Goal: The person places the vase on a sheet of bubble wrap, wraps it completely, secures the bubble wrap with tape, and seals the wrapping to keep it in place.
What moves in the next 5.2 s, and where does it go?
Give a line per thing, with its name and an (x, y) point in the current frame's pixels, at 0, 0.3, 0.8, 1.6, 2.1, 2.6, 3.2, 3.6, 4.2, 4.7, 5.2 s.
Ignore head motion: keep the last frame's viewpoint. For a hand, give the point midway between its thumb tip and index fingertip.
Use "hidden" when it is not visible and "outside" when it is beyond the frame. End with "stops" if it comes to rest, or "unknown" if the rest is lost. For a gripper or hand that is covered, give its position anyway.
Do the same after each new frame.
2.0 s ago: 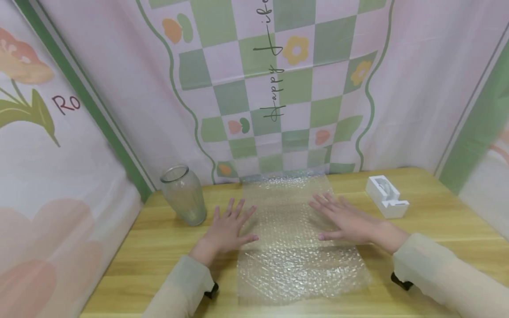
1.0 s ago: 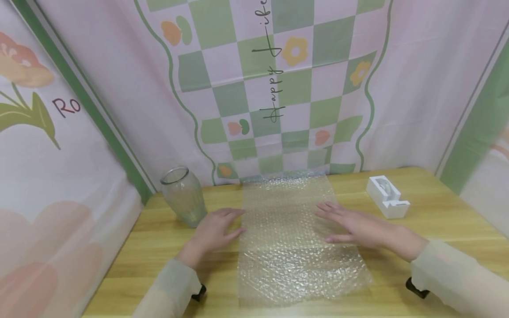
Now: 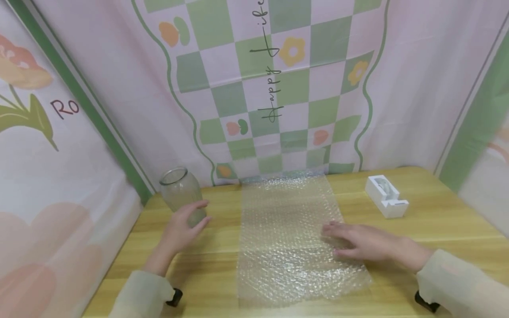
left hand: (220, 211) (206, 207) (184, 197) (184, 192) (187, 193) (188, 193) (188, 193) (188, 194) (185, 190) (188, 190) (196, 192)

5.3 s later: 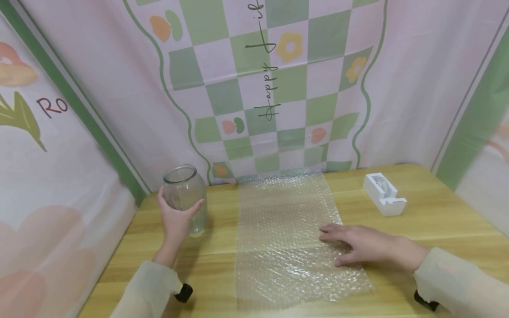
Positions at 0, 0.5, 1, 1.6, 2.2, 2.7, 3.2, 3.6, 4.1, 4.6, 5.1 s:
clear ribbed glass vase: (186, 200) (192, 202) (198, 205) (212, 209) (228, 215) (241, 223) (255, 232) (260, 236) (261, 243) (269, 246) (279, 245)
left hand: (193, 193) (199, 195) (208, 198) (223, 204) (239, 212) (253, 220) (268, 231) (273, 234) (283, 241) (293, 245) (297, 244)
right hand: (337, 249) (337, 250) (338, 252) (338, 247) (335, 243) (330, 243) (322, 238) (315, 235) (304, 236) (307, 237) (318, 235)

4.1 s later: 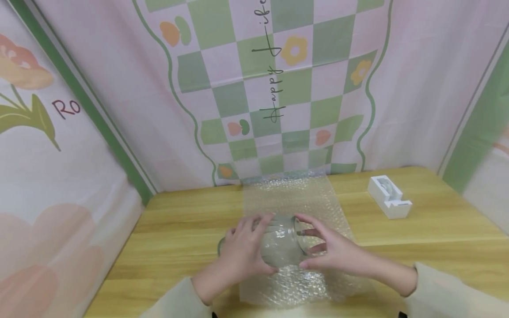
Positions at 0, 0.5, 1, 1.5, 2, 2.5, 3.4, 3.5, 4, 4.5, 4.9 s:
clear ribbed glass vase: (266, 243) (273, 246) (283, 245) (292, 245) (299, 248) (304, 254) (307, 260) stops
left hand: (287, 241) (297, 246) (301, 245) (287, 244) (290, 249) (294, 254) (297, 259) stops
right hand: (308, 237) (311, 238) (322, 236) (339, 235) (346, 239) (350, 244) (352, 250) (352, 251) (351, 251) (346, 255) (345, 257)

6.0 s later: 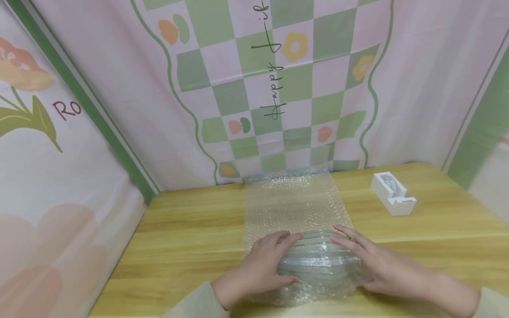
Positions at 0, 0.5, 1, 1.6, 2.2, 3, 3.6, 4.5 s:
clear ribbed glass vase: (313, 257) (312, 254) (313, 252) (312, 251) (312, 250) (311, 248) (311, 247) (310, 244)
left hand: (312, 256) (311, 252) (316, 260) (319, 270) (314, 256) (319, 257) (315, 254) (308, 244)
right hand: (355, 259) (351, 254) (351, 250) (350, 250) (346, 248) (331, 251) (331, 249) (330, 245)

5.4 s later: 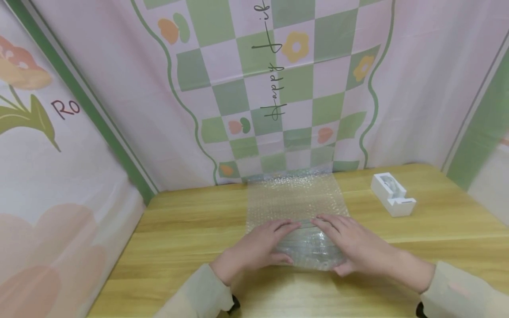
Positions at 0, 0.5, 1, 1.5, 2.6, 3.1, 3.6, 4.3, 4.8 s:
left hand: (307, 242) (307, 241) (311, 243) (309, 238) (306, 232) (304, 228) (303, 224) (309, 229) (309, 227)
right hand: (332, 245) (333, 245) (334, 246) (332, 241) (333, 236) (331, 231) (330, 229) stops

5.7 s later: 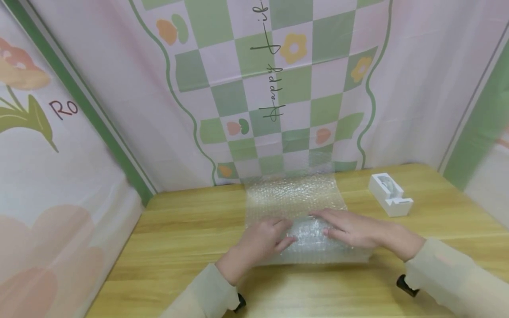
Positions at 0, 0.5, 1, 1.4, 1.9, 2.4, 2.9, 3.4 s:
right hand: (325, 220) (325, 218) (325, 216) (327, 218) (331, 237) (335, 233) stops

